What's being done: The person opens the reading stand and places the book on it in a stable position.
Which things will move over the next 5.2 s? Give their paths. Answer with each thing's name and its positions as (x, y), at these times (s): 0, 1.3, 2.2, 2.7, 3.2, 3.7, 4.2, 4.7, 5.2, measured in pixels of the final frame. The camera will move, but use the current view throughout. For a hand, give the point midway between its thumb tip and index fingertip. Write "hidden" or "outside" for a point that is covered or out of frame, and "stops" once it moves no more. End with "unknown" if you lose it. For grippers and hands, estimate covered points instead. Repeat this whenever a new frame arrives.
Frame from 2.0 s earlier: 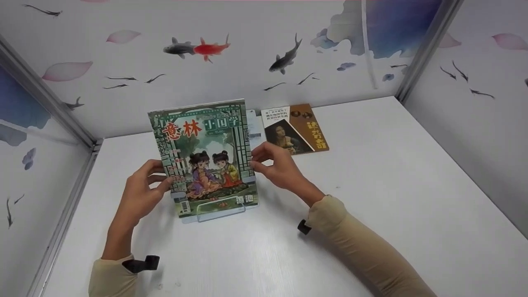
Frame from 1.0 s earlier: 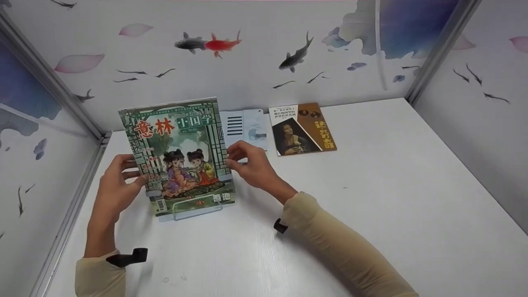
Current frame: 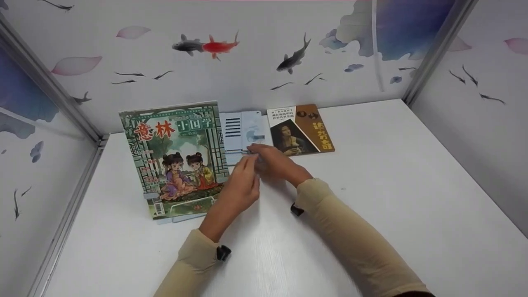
light blue reading stand: (237, 134) (261, 185) (267, 188) (268, 190) (267, 192) (267, 192) (265, 193) (265, 195) (262, 202)
left hand: (263, 165) (271, 181) (268, 202) (270, 207) (268, 210) (267, 211) (268, 210) (268, 190) (270, 180)
right hand: (254, 157) (306, 204) (308, 205) (310, 208) (309, 208) (311, 212) (311, 210) (310, 201) (330, 180)

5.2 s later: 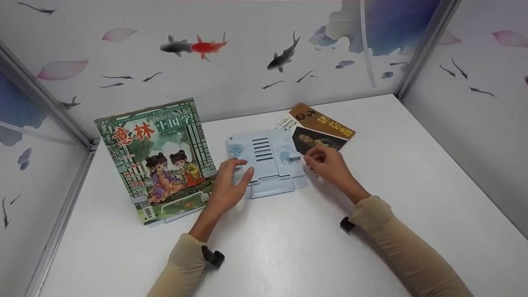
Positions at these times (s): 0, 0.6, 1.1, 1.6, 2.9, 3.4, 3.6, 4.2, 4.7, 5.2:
light blue reading stand: (264, 159) (264, 159) (263, 159) (263, 157) (264, 152) (264, 154) (262, 154) (261, 162) (258, 166) (252, 173)
left hand: (254, 167) (249, 161) (247, 158) (248, 155) (230, 150) (229, 150) (228, 149) (229, 144) (236, 133) (241, 129)
right hand: (308, 159) (305, 158) (301, 154) (302, 153) (304, 144) (304, 143) (303, 143) (301, 162) (291, 176) (269, 191)

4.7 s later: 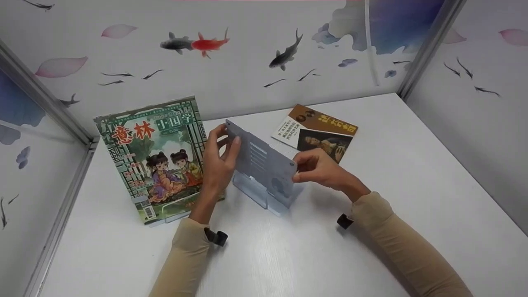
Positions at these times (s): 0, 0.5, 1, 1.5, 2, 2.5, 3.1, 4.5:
light blue reading stand: (260, 166) (254, 173) (251, 175) (250, 177) (252, 177) (252, 177) (260, 176) (277, 172)
left hand: (238, 132) (243, 128) (249, 128) (255, 142) (256, 142) (260, 142) (269, 142) (290, 144)
right hand: (294, 176) (272, 191) (264, 194) (272, 192) (284, 189) (288, 189) stops

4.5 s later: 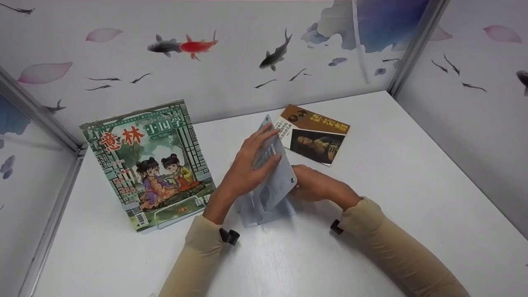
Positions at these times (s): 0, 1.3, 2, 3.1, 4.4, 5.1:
light blue reading stand: (270, 173) (268, 171) (264, 166) (259, 154) (258, 153) (254, 152)
left hand: (282, 145) (259, 147) (248, 153) (244, 165) (237, 166) (271, 169)
right hand: (281, 186) (272, 189) (284, 183) (296, 164) (294, 160) (292, 158)

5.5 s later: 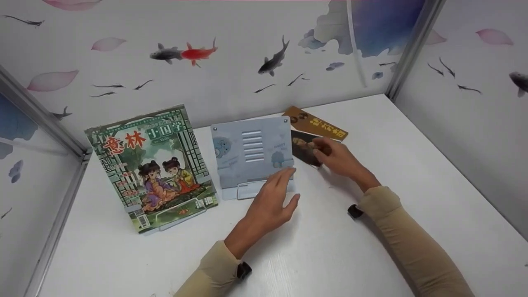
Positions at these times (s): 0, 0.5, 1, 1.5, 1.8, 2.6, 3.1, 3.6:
brown and white portrait book: (310, 135) (311, 138) (317, 149) (323, 153) (328, 157) (331, 159) (333, 154) (331, 142)
left hand: (301, 182) (323, 178) (322, 170) (313, 158) (314, 157) (318, 171) (316, 166) (312, 160)
right hand: (316, 148) (331, 150) (341, 169) (359, 152) (361, 156) (363, 159) (359, 160) (357, 148)

